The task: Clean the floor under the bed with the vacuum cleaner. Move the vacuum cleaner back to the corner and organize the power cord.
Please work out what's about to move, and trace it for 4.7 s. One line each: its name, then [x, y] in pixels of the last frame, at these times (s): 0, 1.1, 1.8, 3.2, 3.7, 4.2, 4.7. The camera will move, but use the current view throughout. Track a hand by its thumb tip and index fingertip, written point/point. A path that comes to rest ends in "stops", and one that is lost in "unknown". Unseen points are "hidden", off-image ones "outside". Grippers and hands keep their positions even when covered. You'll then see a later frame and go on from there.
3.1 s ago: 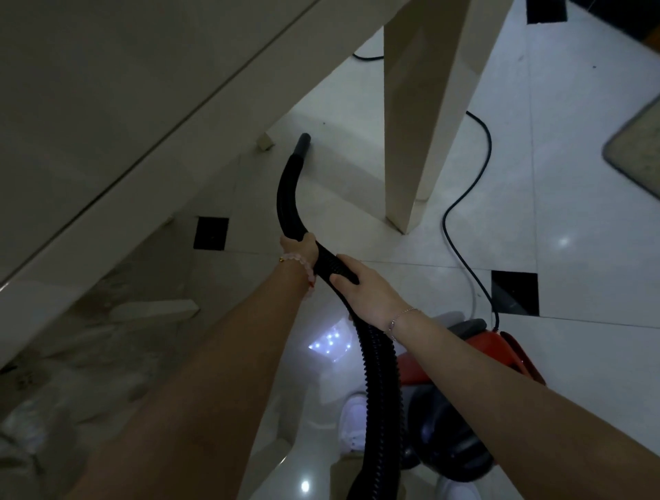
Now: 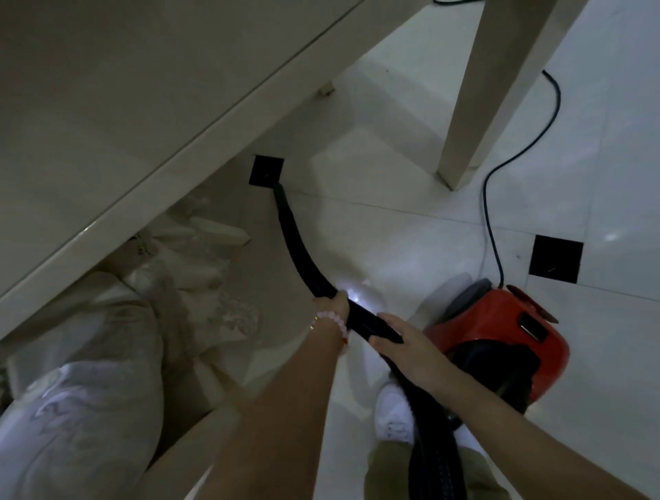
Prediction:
black ribbed vacuum hose: [387, 338] outside outside hidden hidden hidden hidden
left hand: [349, 291]/[339, 302] [582, 341]/[573, 336] [536, 358]/[534, 322] unknown
right hand: [371, 337]/[367, 323] outside outside unknown

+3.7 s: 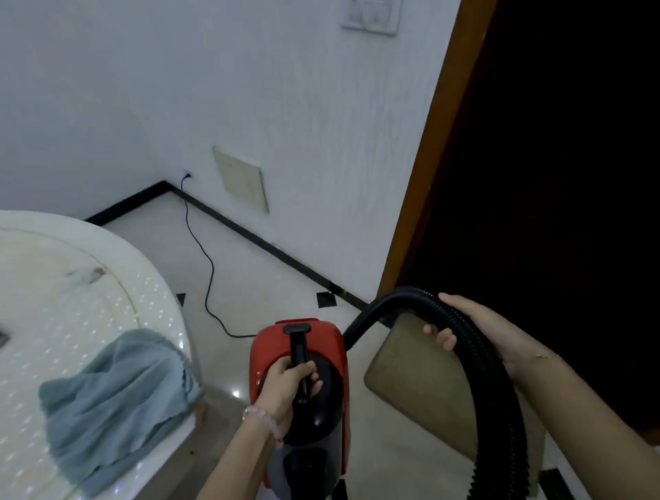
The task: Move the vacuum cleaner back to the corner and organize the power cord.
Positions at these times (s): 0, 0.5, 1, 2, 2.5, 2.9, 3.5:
red canister vacuum cleaner: [301, 397] [267, 282] [236, 233] [134, 165] [87, 157] [62, 148] [106, 160]
black ribbed vacuum hose: [493, 392] [387, 223] [311, 158] [179, 105] [135, 95] [115, 96] [136, 112]
left hand: [313, 366]/[312, 364] [268, 256]/[269, 255] [230, 207]/[230, 207] [121, 145]/[122, 141] [73, 134]/[72, 131] [55, 128]/[54, 125] [99, 146]/[98, 144]
right hand: [435, 293]/[420, 310] [353, 175]/[351, 190] [275, 136]/[276, 144] [152, 94]/[154, 99] [114, 84]/[113, 88] [100, 85]/[98, 89] [121, 104]/[120, 107]

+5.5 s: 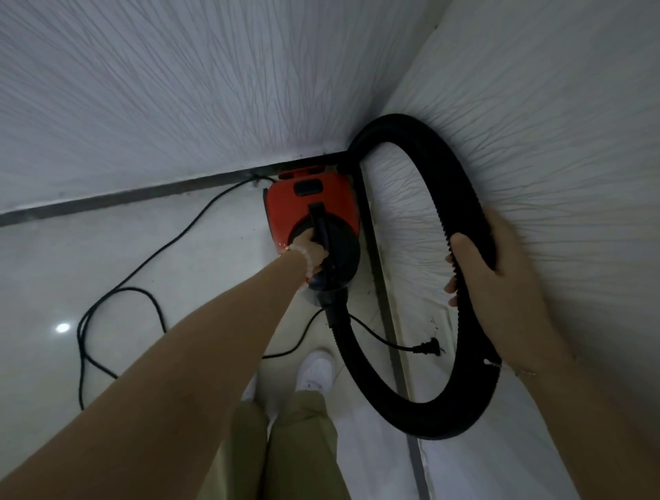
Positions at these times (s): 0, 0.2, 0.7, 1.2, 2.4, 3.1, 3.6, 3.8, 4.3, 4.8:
black ribbed vacuum hose: [469, 242] [474, 250] [474, 321] outside stops
black power cord: [108, 295] [108, 295] [108, 295] [108, 295] [64, 375] outside hidden hidden hidden hidden
left hand: [327, 257]/[323, 239] [329, 248]/[325, 236] [244, 332]/[255, 333] outside [31, 458]/[35, 465] unknown
right hand: [455, 230]/[451, 204] [455, 233]/[466, 198] [473, 285]/[490, 241] [209, 407]/[205, 396] [198, 412]/[201, 412] unknown

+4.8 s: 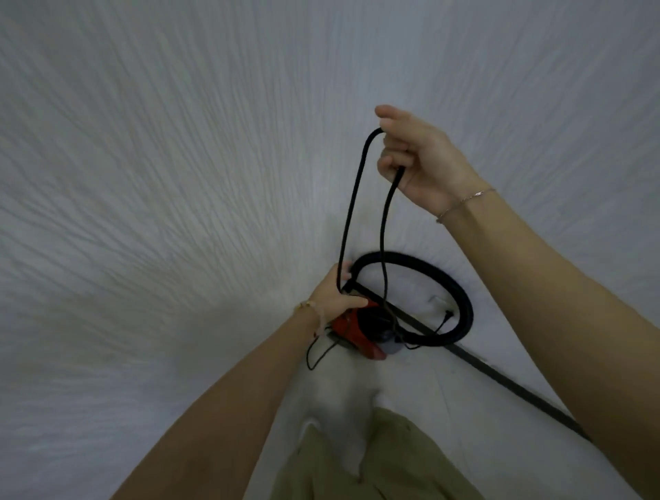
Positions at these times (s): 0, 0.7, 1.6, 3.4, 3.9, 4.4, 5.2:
black power cord: [359, 180] [454, 244] [383, 333] [392, 353] [359, 354] [342, 352] [350, 363]
left hand: [369, 302]/[355, 264] [388, 316]/[377, 326] [376, 300]/[365, 316] [371, 363]/[375, 363] [352, 364]/[356, 364] [339, 349]/[349, 357] [359, 364]/[360, 369]
right hand: [380, 124]/[376, 113] [511, 209]/[498, 202] [377, 312]/[382, 281] [374, 320]/[382, 329] [350, 338]/[352, 339] [337, 353]/[349, 347] [352, 380]/[365, 361]

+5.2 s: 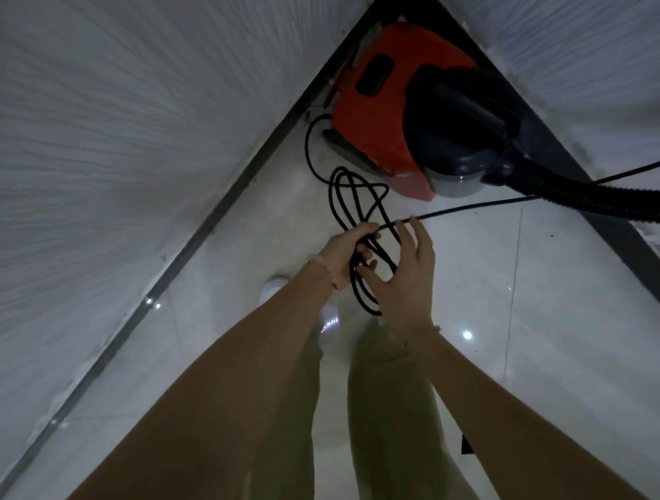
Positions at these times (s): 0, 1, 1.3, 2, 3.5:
black power cord: [363, 232] [348, 217] [353, 205] [341, 189] [311, 154]
left hand: [383, 227]/[383, 241] [380, 210]/[360, 210] [375, 206]/[350, 200] [356, 186]/[349, 188] [312, 161]/[307, 163]
right hand: [360, 262]/[400, 222] [344, 251]/[347, 239] [370, 242]/[370, 221] [354, 207]/[373, 200] [297, 185]/[297, 191]

